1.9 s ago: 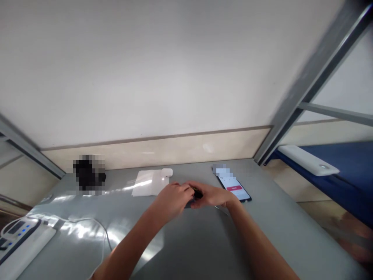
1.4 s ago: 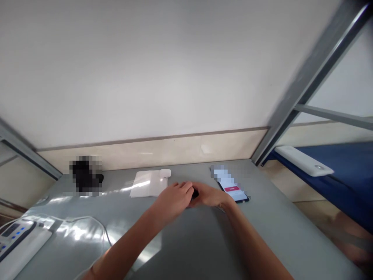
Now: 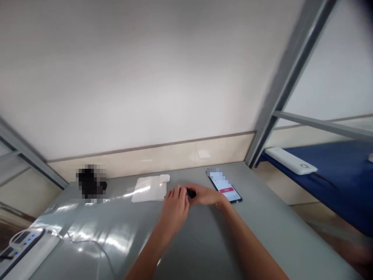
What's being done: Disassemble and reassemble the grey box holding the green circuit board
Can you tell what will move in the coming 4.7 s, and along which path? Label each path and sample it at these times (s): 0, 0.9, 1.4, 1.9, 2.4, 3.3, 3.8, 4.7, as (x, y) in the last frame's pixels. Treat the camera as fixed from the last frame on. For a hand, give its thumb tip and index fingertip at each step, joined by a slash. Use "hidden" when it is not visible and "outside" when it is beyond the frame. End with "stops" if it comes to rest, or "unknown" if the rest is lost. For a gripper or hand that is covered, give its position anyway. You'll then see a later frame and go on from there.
grey vented box: (180, 198) (180, 199) (180, 196) (178, 195) (184, 195) (187, 194) (186, 197) (176, 194)
black and yellow screwdriver: hidden (200, 171) (198, 179) (195, 187) (195, 188) (196, 186) (193, 189) (189, 193)
left hand: (183, 196)/(185, 195) (185, 199)/(187, 196) (183, 197)/(184, 195) (176, 196)/(176, 188) (184, 196)/(185, 194) (186, 197)/(186, 192) (188, 200)/(186, 188) (173, 195)/(178, 189)

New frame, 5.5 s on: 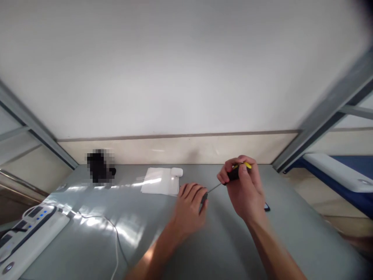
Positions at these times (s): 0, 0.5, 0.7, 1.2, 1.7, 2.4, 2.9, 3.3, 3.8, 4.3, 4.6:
black and yellow screwdriver: (232, 176) (226, 178) (228, 176) (225, 177) (216, 180) (220, 183) (218, 186) (227, 190) (229, 192) stops
right hand: (240, 162)/(238, 164) (231, 167)/(228, 170) (232, 167)/(229, 170) (229, 168)/(227, 170) (221, 175)/(217, 173) (231, 175)/(224, 182) (226, 179)/(221, 186) (243, 173)/(232, 191) (234, 176)/(234, 197) (239, 173)/(240, 196) (238, 176)/(239, 198)

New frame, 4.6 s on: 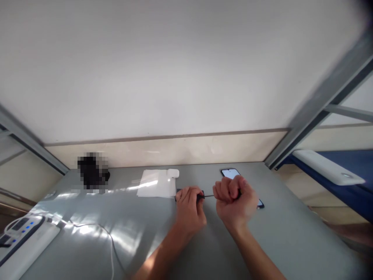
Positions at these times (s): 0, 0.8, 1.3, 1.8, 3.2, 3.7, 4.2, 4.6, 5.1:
grey vented box: (190, 197) (190, 196) (191, 197) (191, 197) (195, 200) (190, 203) (190, 203) (189, 203) (187, 207)
black and yellow screwdriver: (226, 194) (232, 197) (236, 202) (237, 208) (209, 204) stops
left hand: (198, 199)/(203, 197) (198, 200)/(202, 196) (200, 199)/(203, 197) (200, 200)/(203, 197) (195, 195)/(197, 199) (194, 198)/(198, 198) (189, 202)/(196, 196) (189, 202)/(196, 196) (175, 183)/(174, 189)
right hand: (234, 176)/(235, 198) (251, 180)/(248, 201) (258, 191)/(254, 202) (259, 201)/(246, 205) (194, 206)/(190, 201) (195, 206)/(190, 199) (193, 204)/(188, 196) (193, 204)/(188, 196) (193, 204)/(191, 200)

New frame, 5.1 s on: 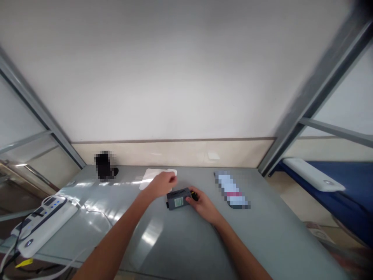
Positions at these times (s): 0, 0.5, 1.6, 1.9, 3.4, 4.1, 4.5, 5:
grey vented box: (179, 199) (179, 198) (192, 190) stops
black and yellow screwdriver: (196, 198) (196, 197) (199, 171) (200, 172) (187, 172) stops
left hand: (172, 180)/(170, 185) (155, 180)/(157, 181) (185, 192)/(188, 188) (186, 192)/(189, 191) stops
right hand: (184, 197)/(183, 195) (185, 196)/(184, 193) (198, 166)/(208, 169) (198, 165)/(208, 168) (188, 172)/(186, 168) (191, 174)/(184, 170) (191, 175)/(185, 169) (193, 176)/(187, 171)

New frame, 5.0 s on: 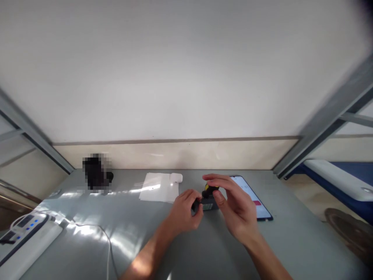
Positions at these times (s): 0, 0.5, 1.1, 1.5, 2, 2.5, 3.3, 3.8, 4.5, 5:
black and yellow screwdriver: (209, 190) (212, 193) (217, 191) (213, 192) (209, 192) (211, 192) (214, 191) (211, 197) (218, 196) (227, 187)
right hand: (213, 191)/(207, 186) (212, 193)/(209, 188) (216, 186)/(211, 172) (213, 189)/(208, 184) (216, 192)/(207, 188) (219, 193)/(209, 186) (215, 192)/(211, 181) (211, 203)/(204, 198) (213, 194)/(212, 184) (217, 179)/(216, 173)

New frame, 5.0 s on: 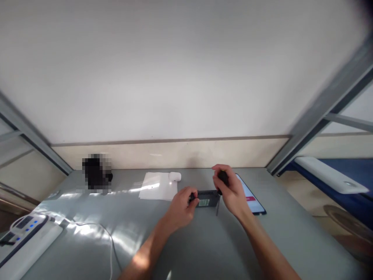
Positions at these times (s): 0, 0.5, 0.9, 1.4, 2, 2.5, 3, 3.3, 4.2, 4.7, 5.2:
grey vented box: (203, 199) (203, 199) (203, 199) (203, 199) (197, 203) (198, 205) (200, 201) (196, 202) (201, 205) stops
black and yellow screwdriver: (222, 183) (208, 186) (208, 185) (211, 184) (212, 183) (208, 185) (218, 178) (225, 171) (229, 177) (229, 178) (216, 176)
left hand: (196, 199)/(196, 199) (166, 181)/(166, 184) (150, 182)/(153, 186) (175, 188)/(176, 183) (186, 192)/(189, 189) (189, 199)/(193, 191) (195, 201)/(197, 197) (186, 190)/(190, 199) (201, 204)/(208, 199) stops
right hand: (214, 175)/(212, 170) (203, 182)/(196, 180) (202, 181)/(197, 180) (203, 181)/(201, 178) (205, 175)/(204, 179) (204, 173)/(201, 180) (214, 174)/(223, 164) (220, 169)/(231, 160) (220, 175)/(227, 166) (221, 176)/(230, 166) (217, 177)/(214, 160)

